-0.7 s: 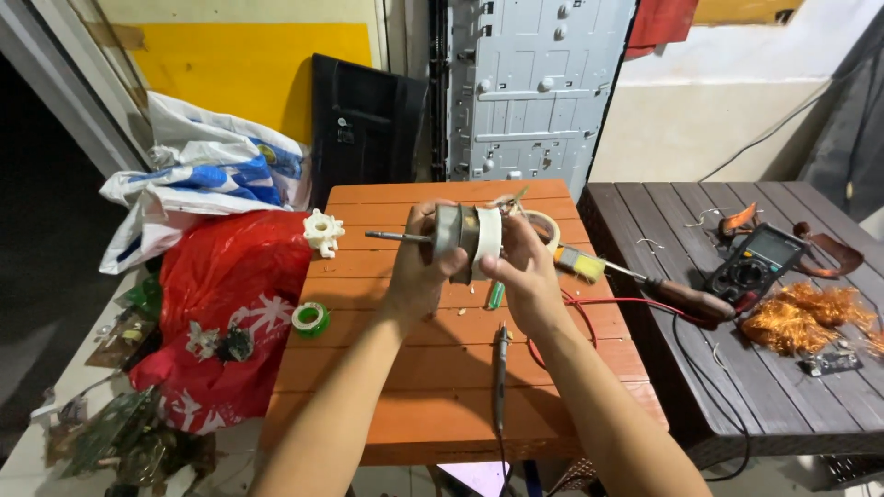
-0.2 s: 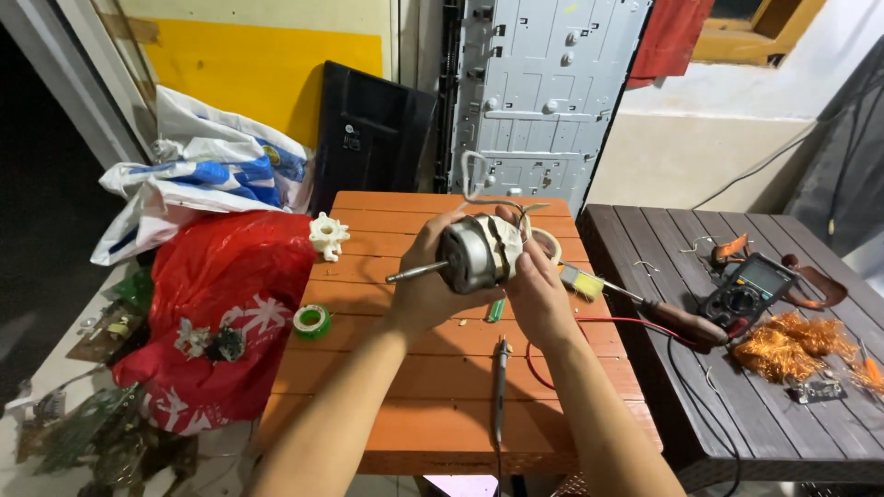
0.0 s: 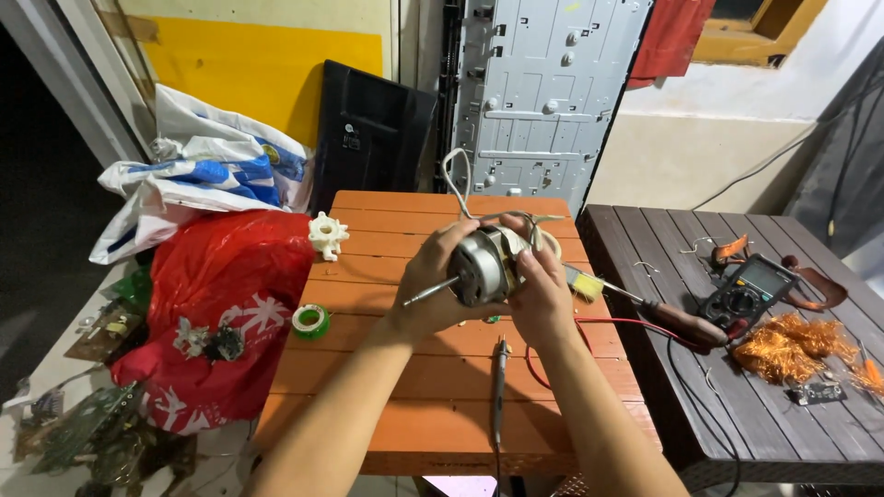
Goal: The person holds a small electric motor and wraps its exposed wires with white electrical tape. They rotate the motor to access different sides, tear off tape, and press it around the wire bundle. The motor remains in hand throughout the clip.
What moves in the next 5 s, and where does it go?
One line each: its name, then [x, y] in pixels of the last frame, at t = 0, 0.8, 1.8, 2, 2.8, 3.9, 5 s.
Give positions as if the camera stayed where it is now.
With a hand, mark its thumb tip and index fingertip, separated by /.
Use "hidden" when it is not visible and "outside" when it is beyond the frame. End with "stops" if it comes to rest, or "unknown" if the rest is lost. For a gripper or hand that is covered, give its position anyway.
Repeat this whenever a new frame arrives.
small silver electric motor with shaft and wires: [486, 265] [479, 262] [470, 238] [477, 241] [438, 247] stops
left hand: [514, 304]/[478, 221] [513, 301]/[466, 226] [472, 239]/[455, 239] [486, 239]/[466, 240] [453, 255]/[413, 230] [453, 268]/[418, 234] [458, 268]/[419, 229]
right hand: [529, 252]/[512, 217] [520, 242]/[491, 225] [472, 267]/[502, 213] [469, 270]/[503, 218] [548, 240]/[543, 235] [474, 278]/[484, 270] [481, 283]/[493, 277]

